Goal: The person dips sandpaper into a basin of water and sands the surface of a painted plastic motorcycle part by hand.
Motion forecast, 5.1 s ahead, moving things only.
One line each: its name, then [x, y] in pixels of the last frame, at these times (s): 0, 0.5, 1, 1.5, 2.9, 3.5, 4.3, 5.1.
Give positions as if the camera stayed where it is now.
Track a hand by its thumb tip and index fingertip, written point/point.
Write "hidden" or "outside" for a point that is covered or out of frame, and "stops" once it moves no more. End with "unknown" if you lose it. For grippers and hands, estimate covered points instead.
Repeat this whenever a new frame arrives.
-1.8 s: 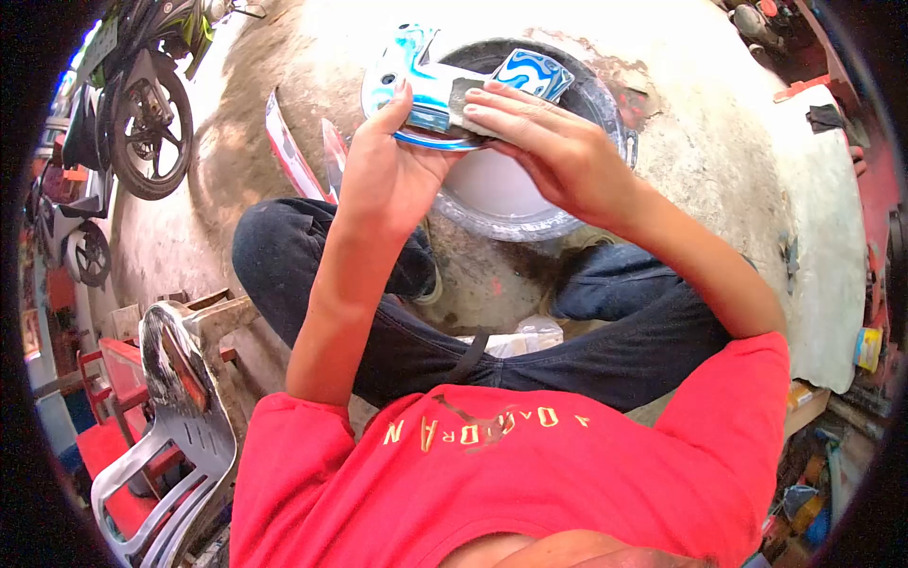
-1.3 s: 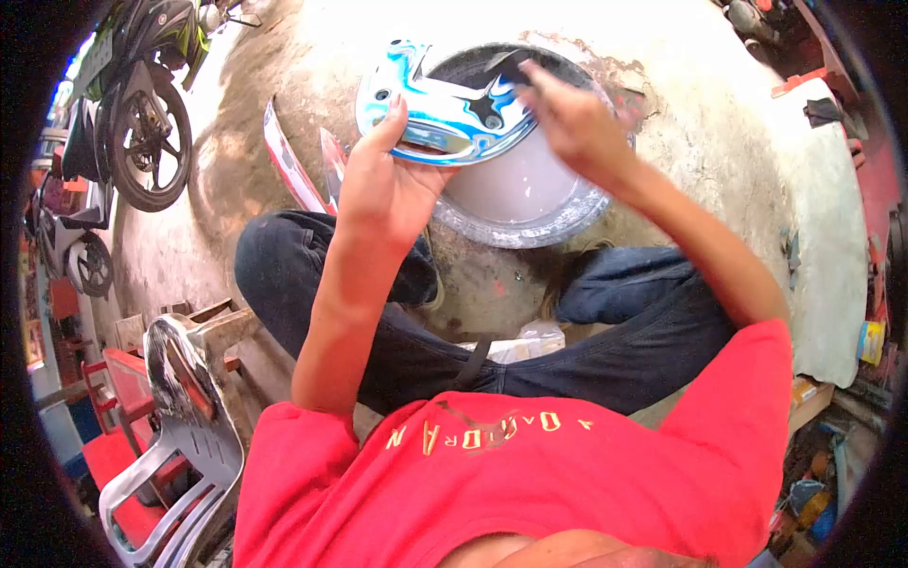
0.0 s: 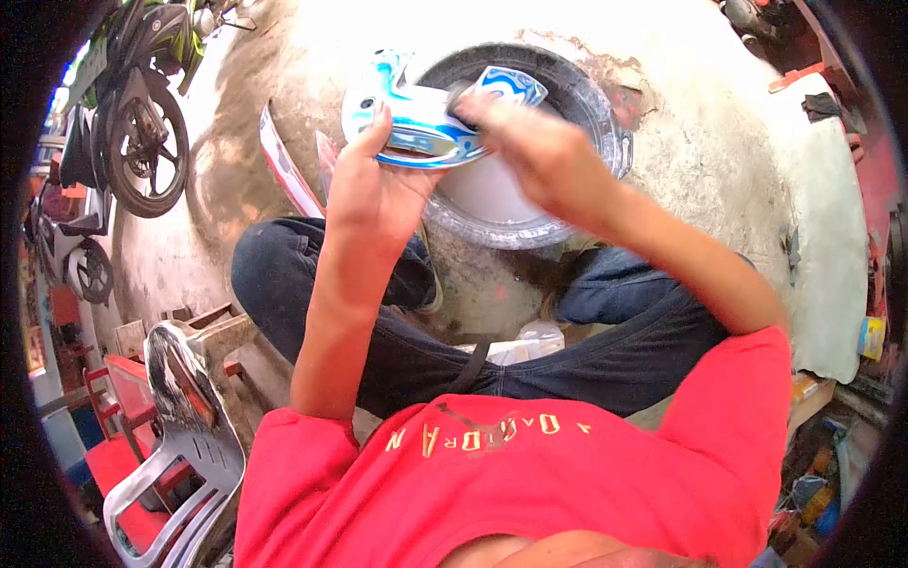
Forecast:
blue and white U-shaped motorcycle part: [437, 115] [451, 121] [439, 116] [438, 109] [459, 102] [457, 102] [457, 94] [459, 102]
dark gray piece of sandpaper: [465, 105] [489, 82] [455, 110] [485, 71] [513, 62] [534, 48] [462, 126] [492, 77]
left hand: [382, 101]/[411, 84] [391, 103]/[425, 87] [388, 102]/[422, 82] [384, 94]/[425, 77] [398, 83]/[441, 66] [399, 86]/[436, 67] [396, 92]/[434, 76] [398, 94]/[434, 72]
right hand: [492, 148]/[469, 111] [506, 115]/[487, 82] [491, 150]/[459, 115] [509, 111]/[486, 73] [532, 113]/[510, 70] [553, 96]/[540, 54] [514, 166]/[478, 129] [543, 121]/[519, 77]

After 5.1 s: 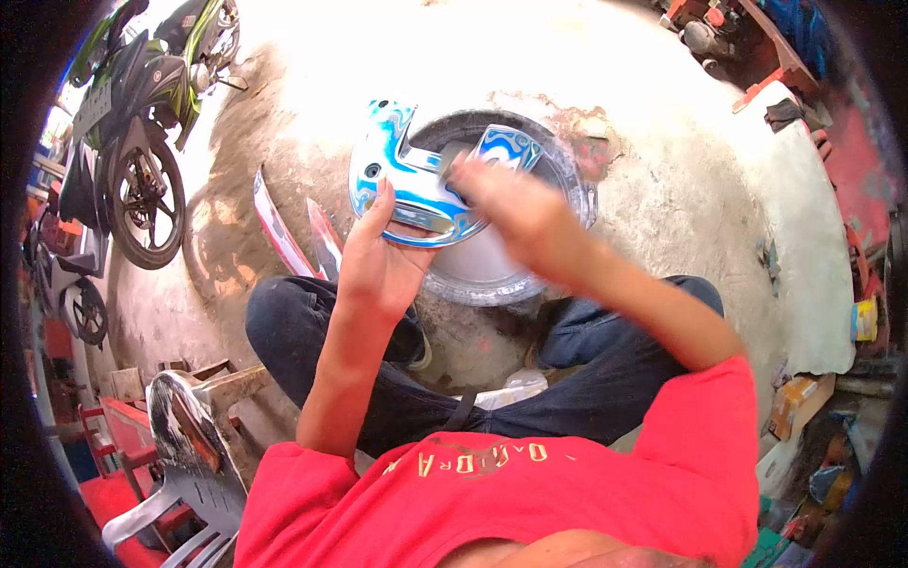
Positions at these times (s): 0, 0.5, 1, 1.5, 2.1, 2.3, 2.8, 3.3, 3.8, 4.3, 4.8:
dark gray piece of sandpaper: [455, 165] [458, 167] [441, 200] [491, 120] [491, 118] [422, 224] [473, 143] [472, 138] [427, 225] [510, 110] [428, 218]
right hand: [499, 197]/[476, 163] [492, 202]/[465, 172] [478, 229]/[452, 194] [511, 167]/[497, 119] [518, 156]/[500, 119] [479, 229]/[448, 200] [498, 190]/[479, 154] [496, 185]/[475, 149] [474, 256]/[436, 225] [514, 158]/[505, 115] [473, 241]/[440, 214]

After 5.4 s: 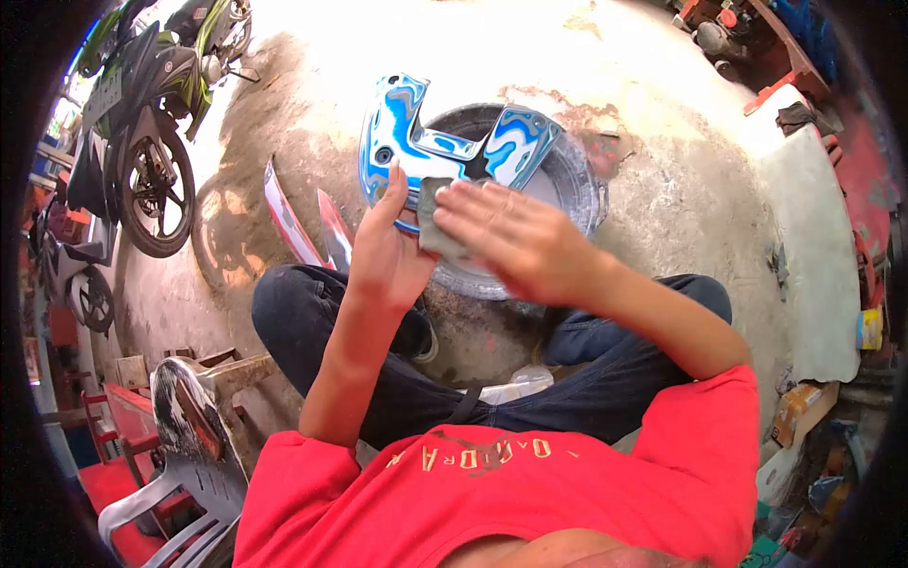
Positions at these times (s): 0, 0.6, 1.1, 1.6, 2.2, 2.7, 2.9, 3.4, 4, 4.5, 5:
blue and white U-shaped motorcycle part: [440, 165] [441, 165] [445, 176] [445, 190] [467, 301] [467, 306] [465, 308] [465, 304] [461, 294] [473, 294] [470, 294]
dark gray piece of sandpaper: [437, 216] [444, 204] [510, 118] [483, 162] [517, 203] [501, 234] [480, 271] [476, 299] [469, 303] [490, 281] [469, 272]
left hand: [390, 165]/[424, 147] [394, 169]/[427, 151] [397, 169]/[428, 150] [405, 180]/[429, 166] [452, 296]/[454, 285] [453, 304]/[451, 298] [453, 306]/[449, 303] [454, 300]/[448, 298] [451, 297]/[446, 294] [452, 291]/[455, 288] [450, 290]/[455, 290]
right hand: [487, 224]/[449, 195] [486, 232]/[451, 204] [519, 161]/[507, 123] [499, 209]/[482, 184] [515, 201]/[522, 205] [502, 237]/[504, 236] [490, 285]/[477, 270] [493, 314]/[478, 291] [490, 316]/[477, 299] [495, 298]/[493, 279] [480, 292]/[473, 273]

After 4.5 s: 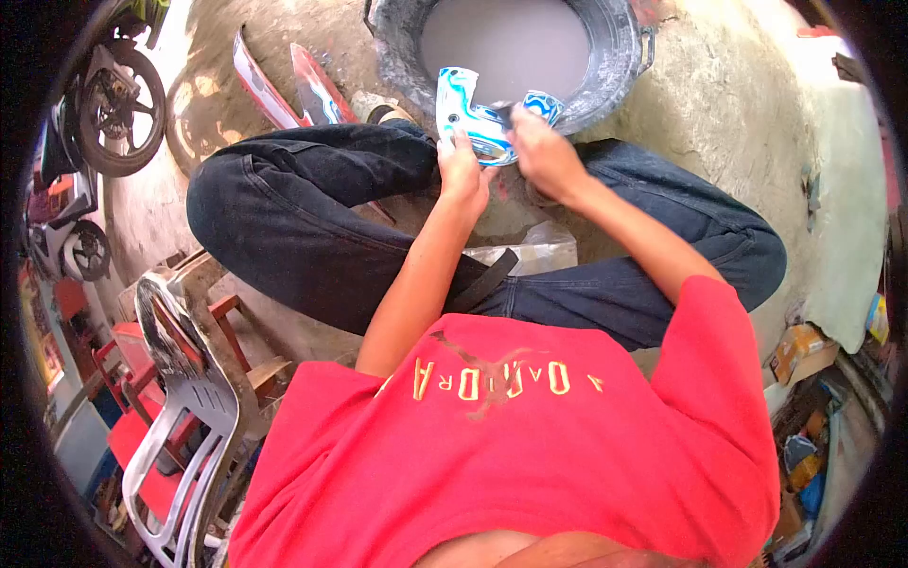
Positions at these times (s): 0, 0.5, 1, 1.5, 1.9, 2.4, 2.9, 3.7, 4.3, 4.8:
blue and white U-shaped motorcycle part: [482, 132] [479, 132] [472, 128] [468, 133] [474, 130] [477, 119] [490, 126] [478, 126] [513, 146] [490, 128]
dark gray piece of sandpaper: [505, 115] [478, 104] [446, 75] [429, 100] [498, 107] [472, 129] [540, 87] [489, 115] [525, 65] [465, 110]
left hand: [456, 127]/[460, 124] [454, 127]/[460, 127] [451, 117]/[459, 113] [444, 120]/[448, 110] [441, 117]/[453, 107] [445, 112]/[457, 99] [455, 114]/[481, 95] [444, 117]/[466, 99] [488, 114]/[501, 100] [455, 107]/[482, 89]
right hand: [511, 137]/[509, 113] [492, 128]/[483, 105] [453, 84]/[450, 75] [446, 110]/[432, 98] [509, 128]/[505, 101] [490, 147]/[483, 119] [548, 121]/[542, 92] [507, 146]/[499, 111] [528, 95]/[521, 67] [489, 139]/[480, 104]

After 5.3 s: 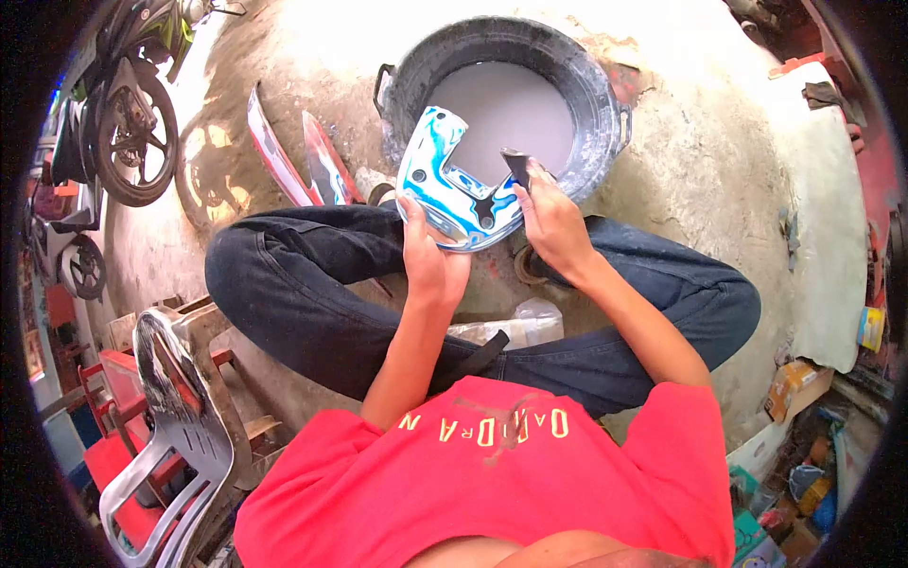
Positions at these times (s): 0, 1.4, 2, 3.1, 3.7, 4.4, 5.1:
blue and white U-shaped motorcycle part: [453, 199] [454, 199] [454, 198] [501, 215] [503, 219] [511, 221] [509, 227]
dark gray piece of sandpaper: [516, 165] [518, 171] [511, 159] [550, 150] [514, 152] [579, 145] [514, 154]
left hand: [403, 195]/[424, 169] [403, 195]/[432, 169] [405, 195]/[434, 169] [476, 197]/[500, 196] [489, 204]/[510, 211] [482, 199]/[508, 196] [478, 205]/[505, 207]
right hand: [517, 204]/[508, 168] [517, 205]/[514, 168] [520, 191]/[514, 155] [561, 148]/[559, 126] [506, 189]/[508, 155] [587, 132]/[578, 128] [525, 187]/[506, 152]

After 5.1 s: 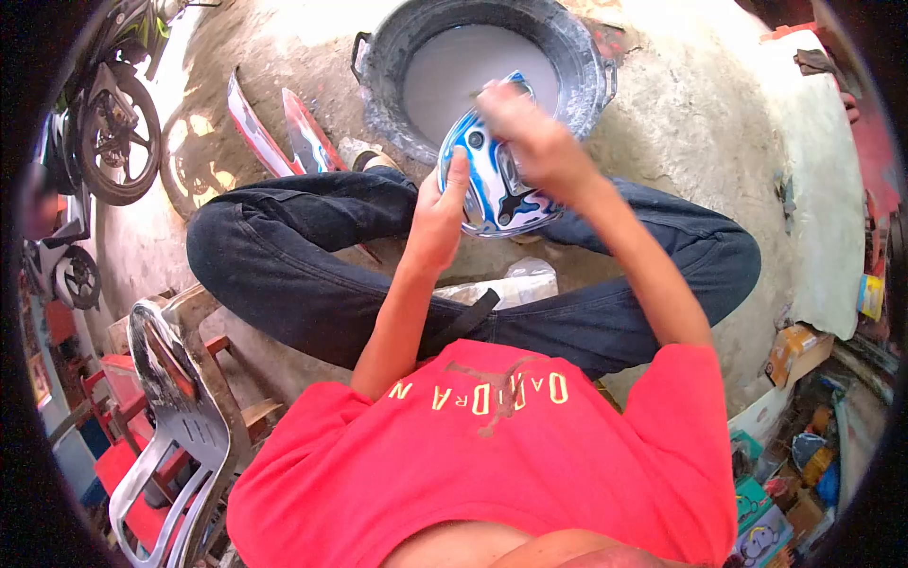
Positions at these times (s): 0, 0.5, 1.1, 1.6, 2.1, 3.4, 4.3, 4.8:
blue and white U-shaped motorcycle part: [491, 173] [498, 166] [495, 161] [486, 127] [493, 142] [481, 104] [482, 132] [450, 96]
dark gray piece of sandpaper: [492, 99] [517, 77] [518, 72] [455, 149] [538, 59] [447, 146] [521, 46] [433, 127]
left hand: [457, 152]/[486, 155] [490, 172]/[490, 162] [491, 183]/[486, 162] [484, 176]/[480, 163] [485, 179]/[483, 165] [466, 177]/[464, 164] [474, 177]/[465, 160] [446, 147]/[441, 125]
right hand: [506, 133]/[484, 97] [515, 123]/[486, 85] [505, 118]/[492, 81] [475, 189]/[452, 167] [543, 94]/[518, 63] [479, 169]/[453, 140] [514, 94]/[493, 59] [461, 155]/[431, 116]

